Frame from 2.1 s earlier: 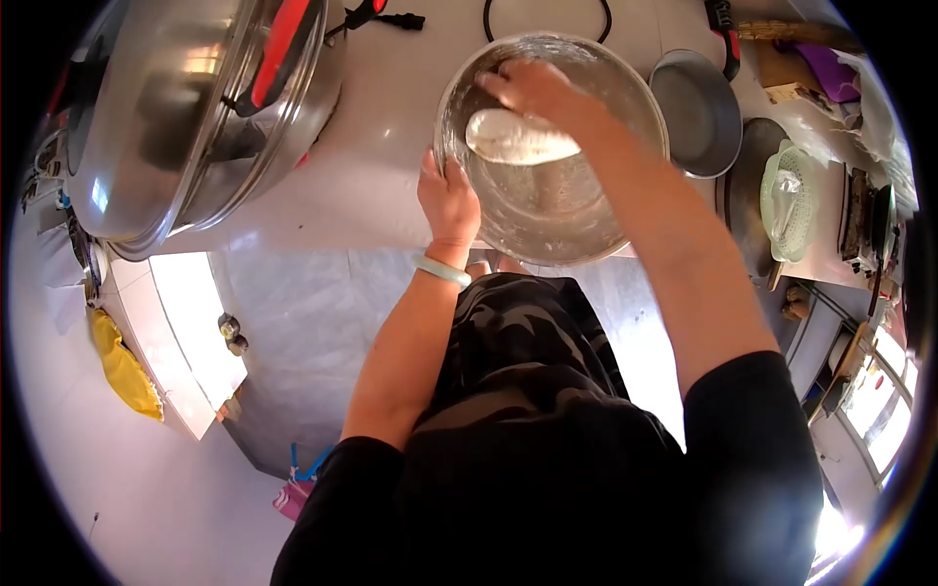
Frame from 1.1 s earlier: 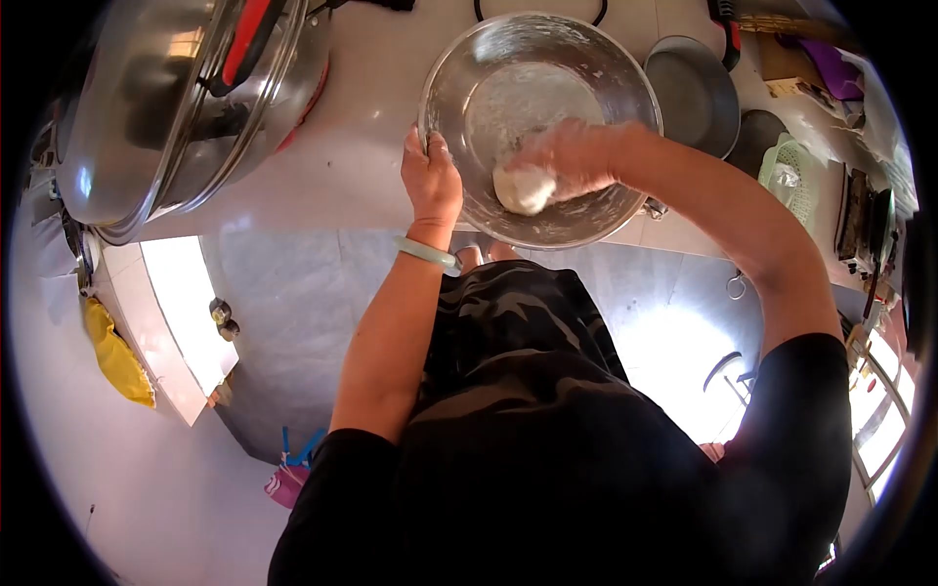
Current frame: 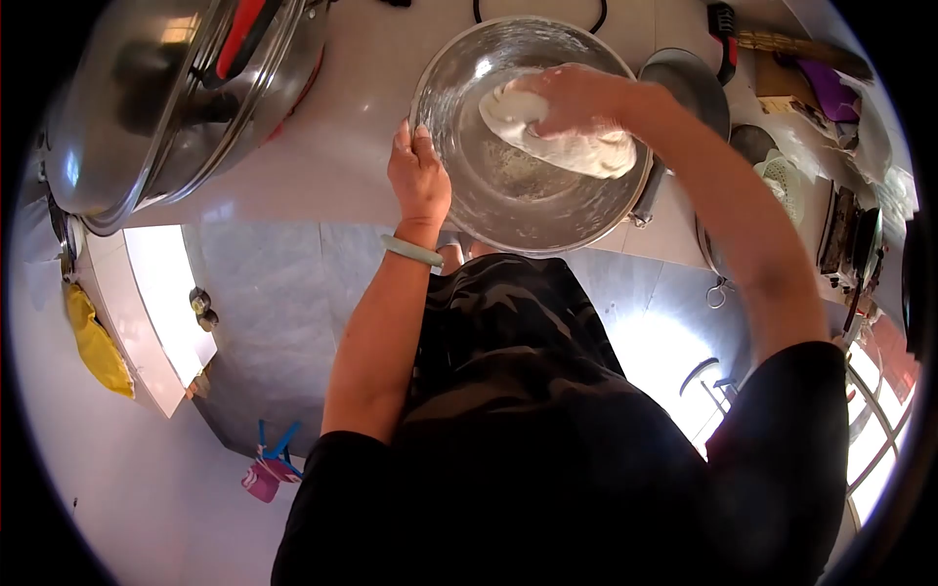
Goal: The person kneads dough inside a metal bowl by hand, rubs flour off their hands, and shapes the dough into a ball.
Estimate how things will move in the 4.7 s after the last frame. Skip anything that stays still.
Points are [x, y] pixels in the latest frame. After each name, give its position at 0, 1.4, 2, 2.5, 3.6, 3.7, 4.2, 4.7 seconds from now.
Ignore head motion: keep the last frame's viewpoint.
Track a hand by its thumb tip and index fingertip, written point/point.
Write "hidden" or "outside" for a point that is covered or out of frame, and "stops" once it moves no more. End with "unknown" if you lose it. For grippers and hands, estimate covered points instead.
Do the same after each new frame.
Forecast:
white dough lump: [560, 132] [544, 149] [541, 174] [528, 139] [537, 136] [535, 126] [556, 165] [532, 132]
left hand: [422, 130]/[412, 123] [423, 123]/[428, 126] [423, 122]/[429, 128] [423, 123]/[432, 125] [424, 123]/[433, 129] [425, 122]/[433, 132] [424, 121]/[431, 123] [425, 122]/[433, 122]
right hand: [535, 135]/[512, 97] [520, 91]/[537, 87] [517, 140]/[527, 123] [485, 124]/[502, 100] [493, 122]/[507, 87] [487, 98]/[507, 72] [515, 167]/[521, 136] [485, 124]/[495, 92]

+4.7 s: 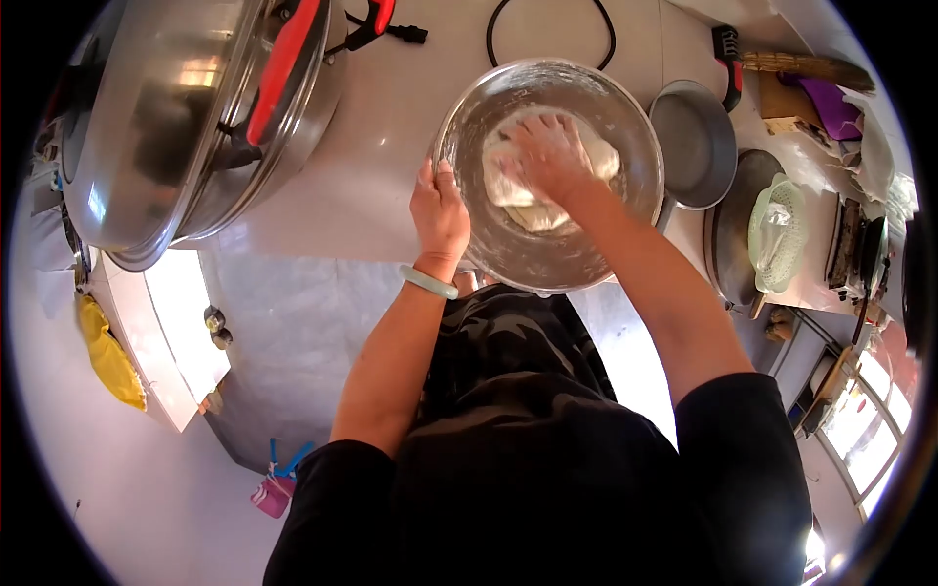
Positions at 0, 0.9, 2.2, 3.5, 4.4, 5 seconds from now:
white dough lump: [545, 170] [552, 223] [555, 143] [556, 141] [500, 184] [491, 184]
left hand: [443, 164]/[450, 163] [447, 162]/[443, 156] [447, 164]/[438, 139] [447, 163]/[434, 141] [448, 165]/[439, 142] [449, 165]/[442, 142]
right hand: [501, 163]/[510, 130] [513, 231]/[511, 191] [563, 113]/[604, 107] [569, 153]/[547, 105] [503, 188]/[526, 149] [466, 147]/[481, 119]

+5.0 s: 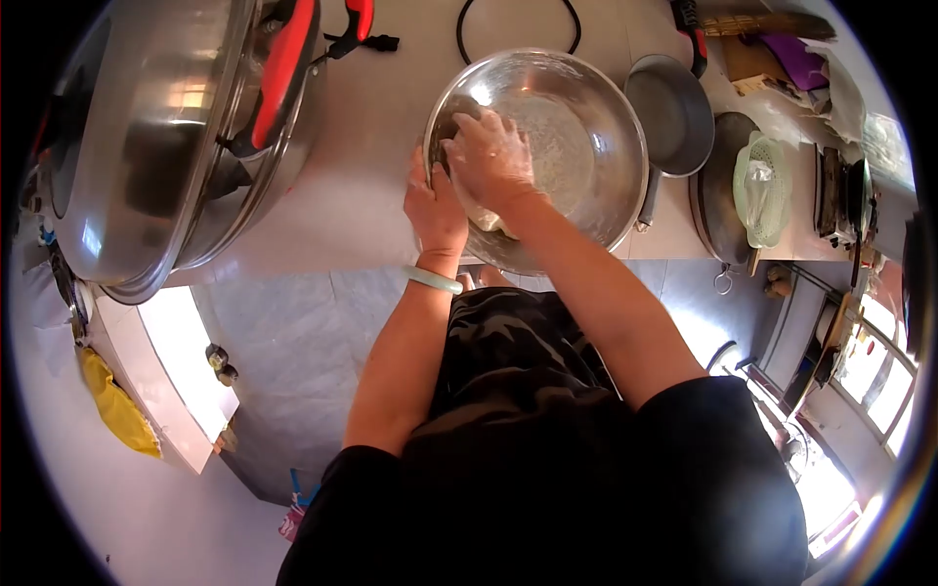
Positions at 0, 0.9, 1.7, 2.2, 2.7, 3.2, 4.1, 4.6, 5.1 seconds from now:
white dough lump: [481, 179] [501, 185] [500, 179] [499, 178] [522, 207] [507, 155] [514, 158] [540, 217] [519, 155]
right hand: [451, 146]/[462, 117] [459, 121]/[469, 121] [477, 176]/[471, 150] [476, 132]/[485, 132] [507, 221]/[507, 184] [469, 105]/[491, 106] [473, 126]/[487, 110] [515, 216]/[511, 184] [483, 97]/[500, 89]

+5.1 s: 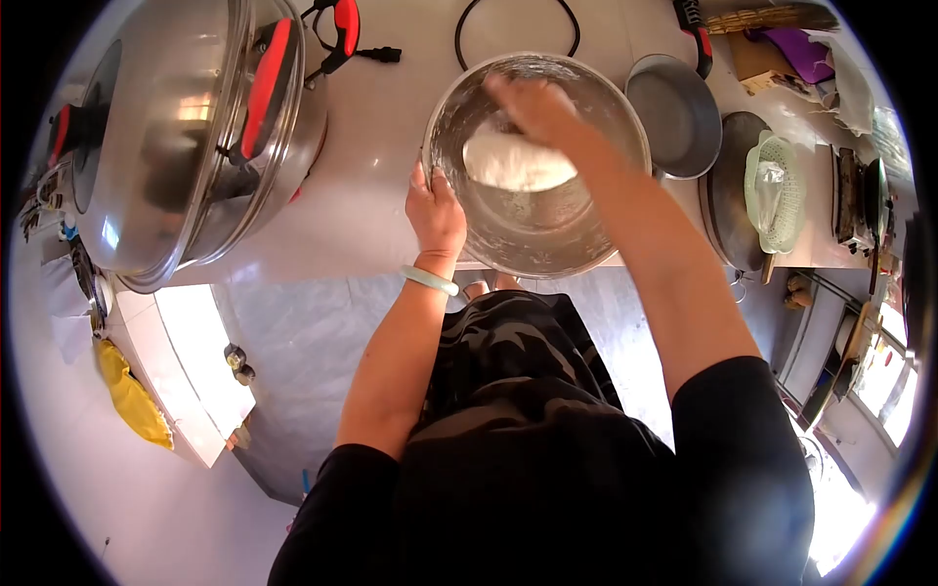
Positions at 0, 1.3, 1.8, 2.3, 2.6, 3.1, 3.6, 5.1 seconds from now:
white dough lump: [520, 161] [529, 160] [534, 167] [538, 179] [542, 192] [534, 193] [528, 175] [544, 213]
right hand: [481, 104]/[501, 96] [520, 140]/[565, 108] [490, 121]/[502, 111] [508, 147]/[526, 132] [510, 167]/[506, 167] [511, 189]/[509, 164] [500, 124]/[513, 138] [512, 229]/[510, 195]

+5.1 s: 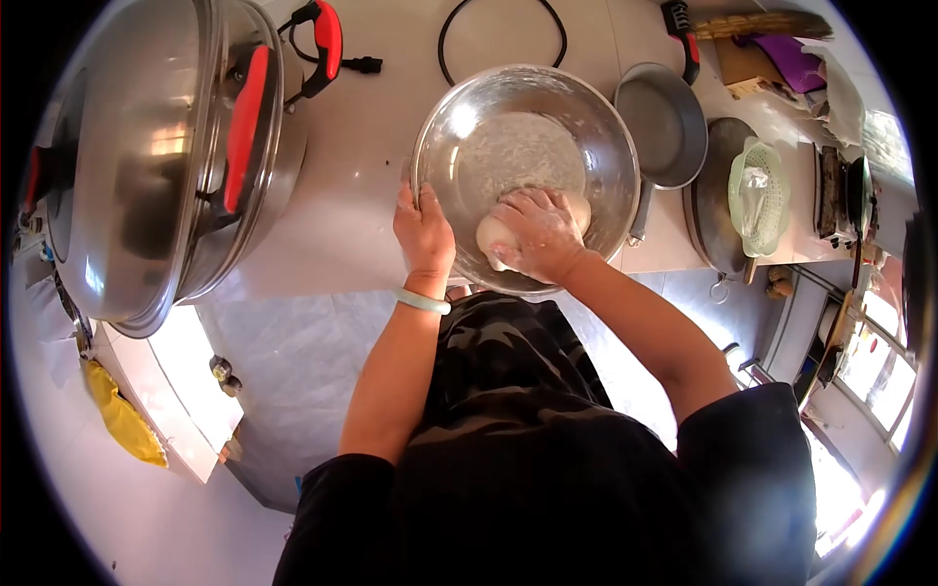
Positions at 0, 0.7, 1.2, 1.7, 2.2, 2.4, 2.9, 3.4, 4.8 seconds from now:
white dough lump: [531, 229] [523, 230] [520, 187] [518, 149] [519, 195] [512, 201] [500, 185] [512, 224] [535, 228]
right hand: [498, 246]/[496, 212] [504, 244]/[493, 208] [503, 159]/[509, 107] [494, 154]/[506, 107] [513, 152]/[547, 119] [472, 169]/[477, 140] [443, 148]/[459, 130] [486, 219]/[475, 197] [508, 253]/[501, 211]

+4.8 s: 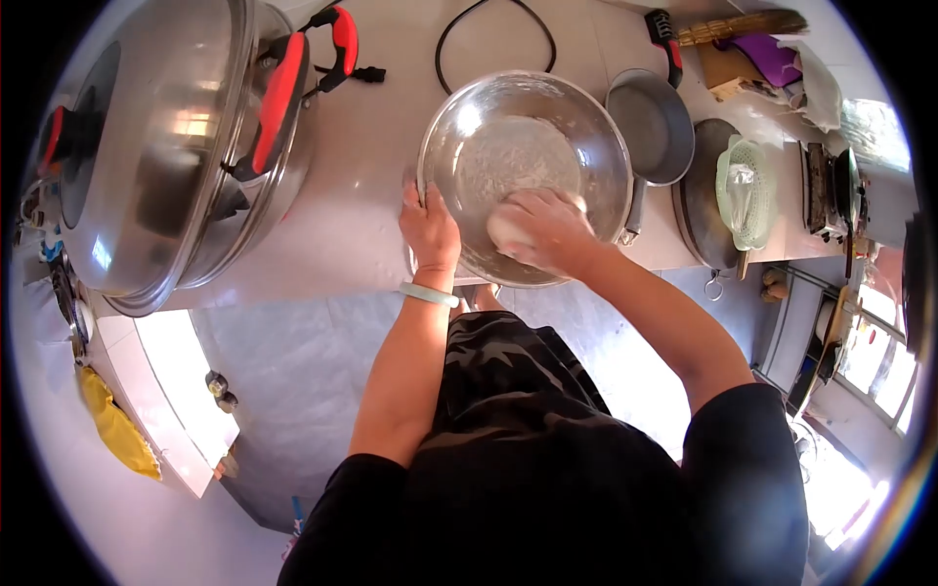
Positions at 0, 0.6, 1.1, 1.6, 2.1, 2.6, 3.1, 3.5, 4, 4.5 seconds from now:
white dough lump: [533, 226] [515, 179] [535, 239] [521, 161] [520, 148] [502, 188] [497, 191] [519, 189] [525, 183] [529, 204]
right hand: [508, 250]/[501, 210] [479, 152]/[493, 115] [507, 239]/[504, 217] [495, 138]/[497, 117] [489, 116]/[497, 119] [480, 166]/[499, 123] [454, 165]/[458, 156] [518, 181]/[527, 151] [484, 137]/[487, 133] [498, 188]/[499, 175]

